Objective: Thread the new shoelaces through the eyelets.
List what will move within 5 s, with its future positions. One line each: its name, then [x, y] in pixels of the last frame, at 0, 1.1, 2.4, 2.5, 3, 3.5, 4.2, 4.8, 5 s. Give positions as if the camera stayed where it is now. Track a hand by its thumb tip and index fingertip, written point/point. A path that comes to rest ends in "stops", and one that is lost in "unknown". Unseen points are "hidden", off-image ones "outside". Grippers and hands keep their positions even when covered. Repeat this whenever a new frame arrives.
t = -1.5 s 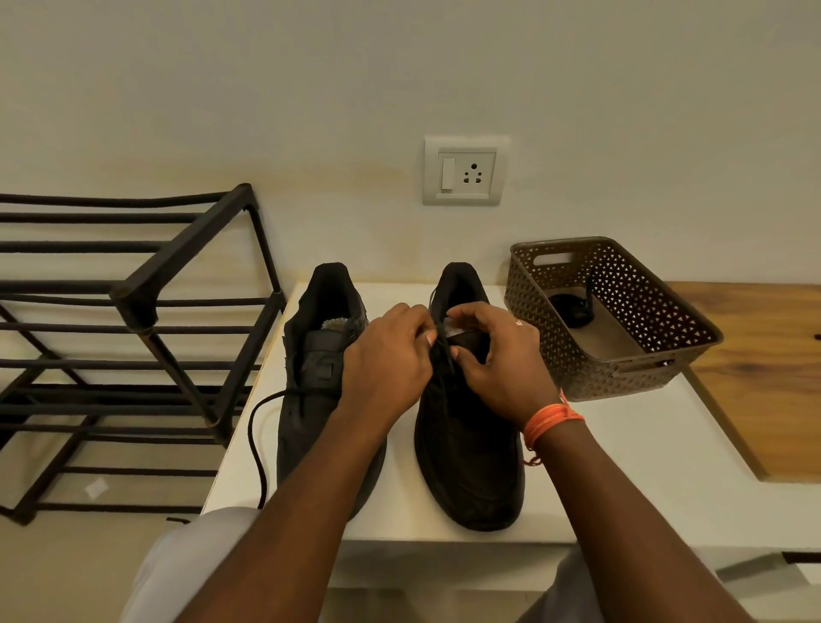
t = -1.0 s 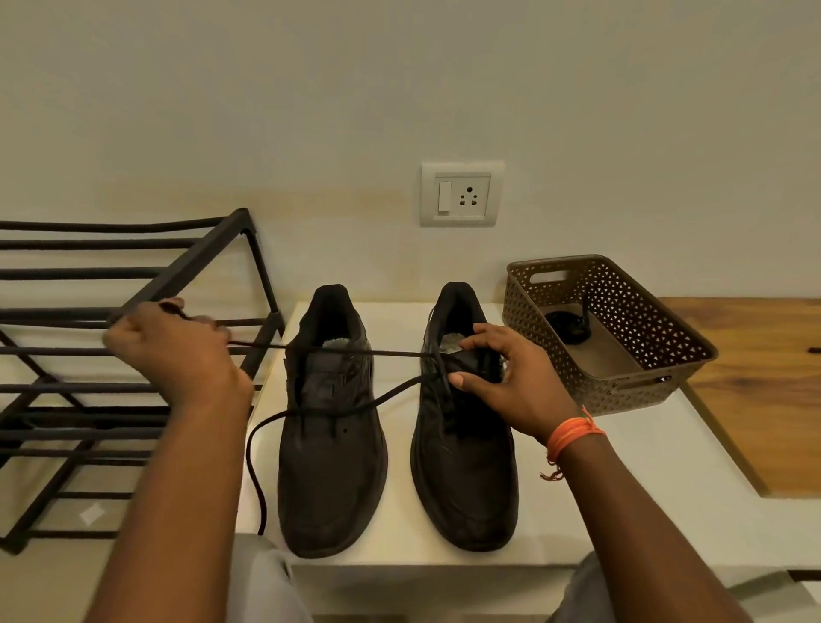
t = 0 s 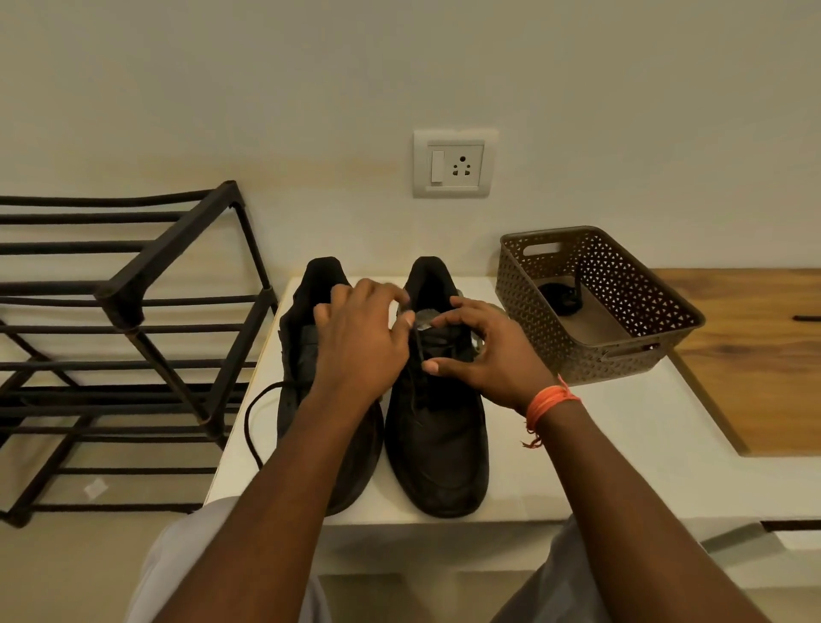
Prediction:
black sneaker: [436, 401] [446, 414] [446, 414] [446, 414] [446, 414] [446, 414] [481, 375] stops
black shoelace: [423, 347] [433, 371] [468, 352] [469, 348] [474, 348] [468, 325] stops
left hand: [407, 309]/[402, 292] [463, 313]/[485, 322] [470, 316]/[469, 289] [474, 335]/[480, 314] [476, 329]/[486, 311] [460, 305]/[465, 309] [467, 305]/[469, 301] [461, 310]/[469, 310] [464, 310]/[474, 310]
right hand: [425, 365]/[430, 320] [426, 399]/[416, 365] [481, 348]/[470, 337] [477, 348]/[477, 338] [487, 341]/[496, 333] [490, 329]/[499, 321] [468, 321]/[488, 317] stops

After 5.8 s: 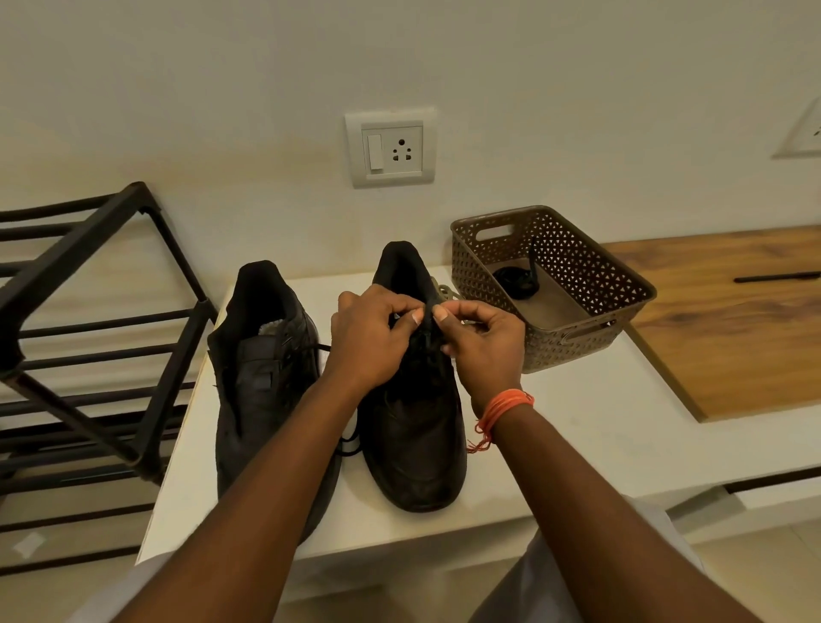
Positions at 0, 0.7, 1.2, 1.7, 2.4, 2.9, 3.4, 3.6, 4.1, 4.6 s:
black shoelace: [426, 324] [434, 318] [445, 332] [422, 334] [428, 324] [416, 336] [411, 332] [409, 333] [378, 344] [414, 348]
left hand: [417, 304]/[428, 300] [437, 331]/[409, 299] [437, 351]/[394, 288] [439, 392]/[398, 280] [430, 401]/[405, 300] [428, 399]/[402, 302] [352, 321]/[338, 347] [360, 292]/[332, 345] [361, 352]/[342, 405] [399, 365]/[349, 334]
right hand: [440, 308]/[442, 306] [489, 289]/[485, 285] [519, 447]/[524, 444] [443, 309]/[459, 329] [461, 332]/[472, 327] [448, 309]/[453, 317] [476, 302]/[481, 338] [463, 288]/[459, 314] [389, 326]/[392, 328] [469, 364]/[472, 385]

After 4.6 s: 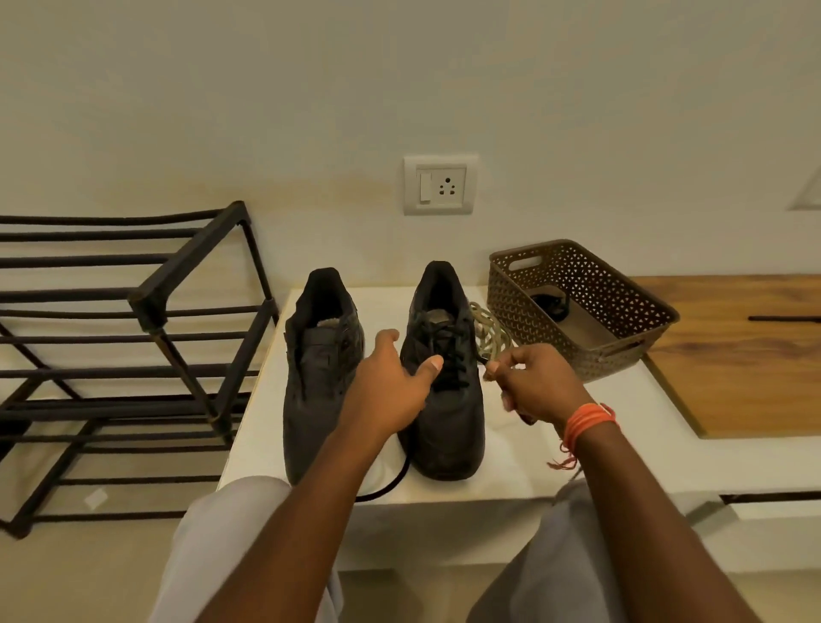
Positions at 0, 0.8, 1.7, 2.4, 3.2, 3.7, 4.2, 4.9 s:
black shoelace: [446, 344] [422, 257] [447, 274] [460, 276] [443, 314] [451, 313] [439, 332] [439, 333]
left hand: [435, 354]/[395, 329] [413, 261]/[423, 226] [435, 263]/[428, 266] [450, 290]/[456, 271] [442, 293]/[448, 304] [422, 299]/[422, 302] [413, 319]/[407, 293] [391, 330]/[395, 324]
right hand: [491, 361]/[493, 379] [430, 274]/[416, 266] [457, 267]/[457, 278] [469, 264]/[468, 280] [447, 305]/[450, 313] [511, 286]/[533, 330] [451, 333]/[475, 338] [485, 321]/[489, 341]

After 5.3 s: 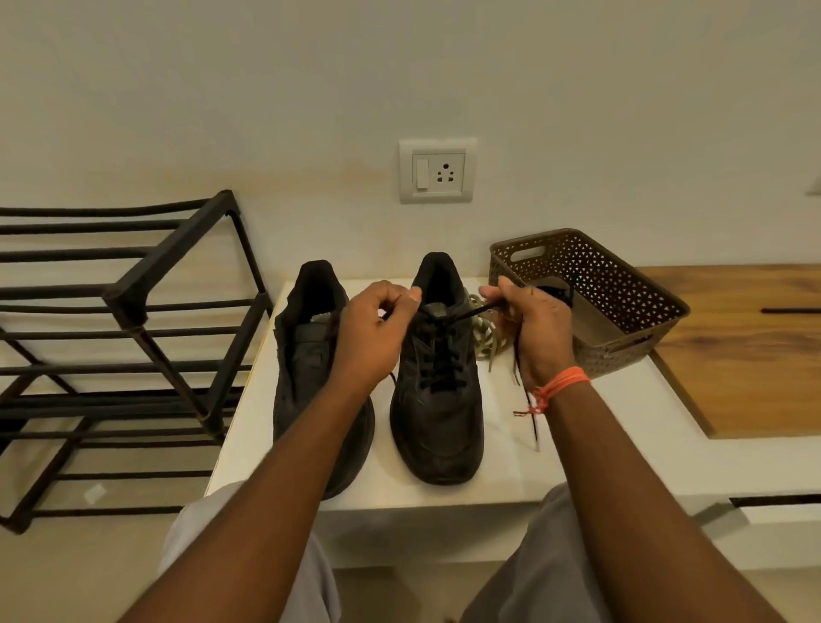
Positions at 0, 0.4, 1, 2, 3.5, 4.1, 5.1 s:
black shoelace: [443, 321] [444, 314] [437, 317] [445, 297] [441, 324] [440, 308] [435, 333]
left hand: [411, 289]/[409, 310] [423, 263]/[434, 273] [428, 283]/[420, 267] [436, 287]/[442, 277] [434, 312]/[435, 288] [428, 300]/[438, 286] [408, 299]/[398, 311]
right hand: [500, 280]/[485, 297] [455, 276]/[437, 277] [438, 287]/[440, 277] [448, 294]/[447, 284] [444, 316]/[431, 311] [441, 307]/[440, 299] [474, 339]/[478, 331]

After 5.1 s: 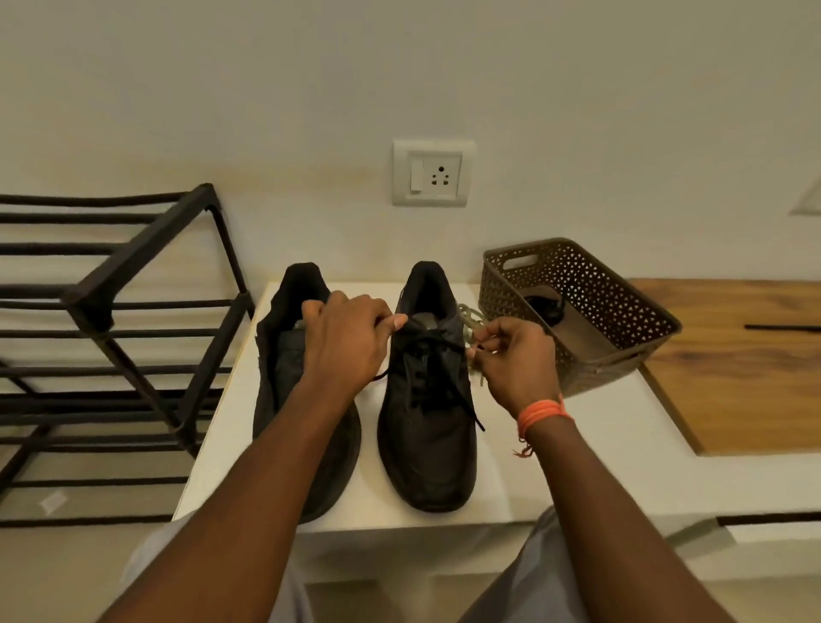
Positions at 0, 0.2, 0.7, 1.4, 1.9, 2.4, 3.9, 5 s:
black sneaker: [427, 396] [427, 396] [429, 388] [331, 268] [342, 287] stops
black sneaker: [289, 383] [323, 405] [308, 386] [315, 390] [423, 392] [407, 421] stops
black shoelace: [426, 342] [350, 258] stops
black shoelace: [545, 308] [545, 308] [545, 308] [545, 308] [541, 306] [518, 286] [447, 535] [428, 461]
left hand: [402, 308]/[390, 319] [355, 326]/[324, 291] [347, 396]/[255, 302] [354, 400]/[264, 300] [468, 382]/[385, 304] [371, 359]/[364, 332] [483, 488]/[458, 393] [364, 414]/[357, 392]
right hand: [468, 351]/[472, 343] [449, 347]/[480, 320] [387, 377]/[425, 313] [365, 276]/[333, 235] [546, 321]/[537, 297] [507, 303]/[508, 287] [466, 398]/[465, 454] [486, 396]/[475, 380]

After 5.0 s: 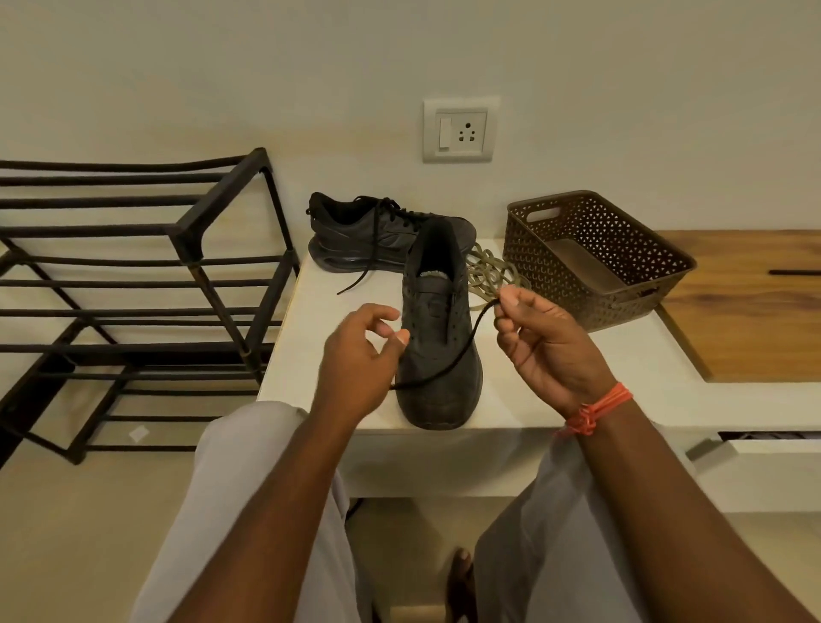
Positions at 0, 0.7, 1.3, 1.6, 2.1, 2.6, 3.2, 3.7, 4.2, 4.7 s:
black shoelace: [455, 360] [426, 388] [403, 410] [401, 409] [403, 402] [414, 405] [424, 400] [409, 407] [394, 419] [383, 429]
left hand: [402, 327]/[396, 311] [419, 349]/[410, 358] [425, 328]/[397, 331] [420, 328]/[406, 336] [416, 343]/[398, 327] [432, 309]/[396, 328] [407, 313]/[404, 330] [401, 345]/[403, 333] [402, 352]/[393, 334] [401, 352]/[398, 332]
right hand: [504, 304]/[495, 292] [451, 300]/[442, 297] [437, 331]/[436, 329] [432, 336]/[428, 335] [424, 340]/[422, 331] [427, 338]/[426, 334] [420, 328]/[418, 324] [419, 333]/[417, 326] [416, 338]/[414, 330] [409, 342]/[402, 336]

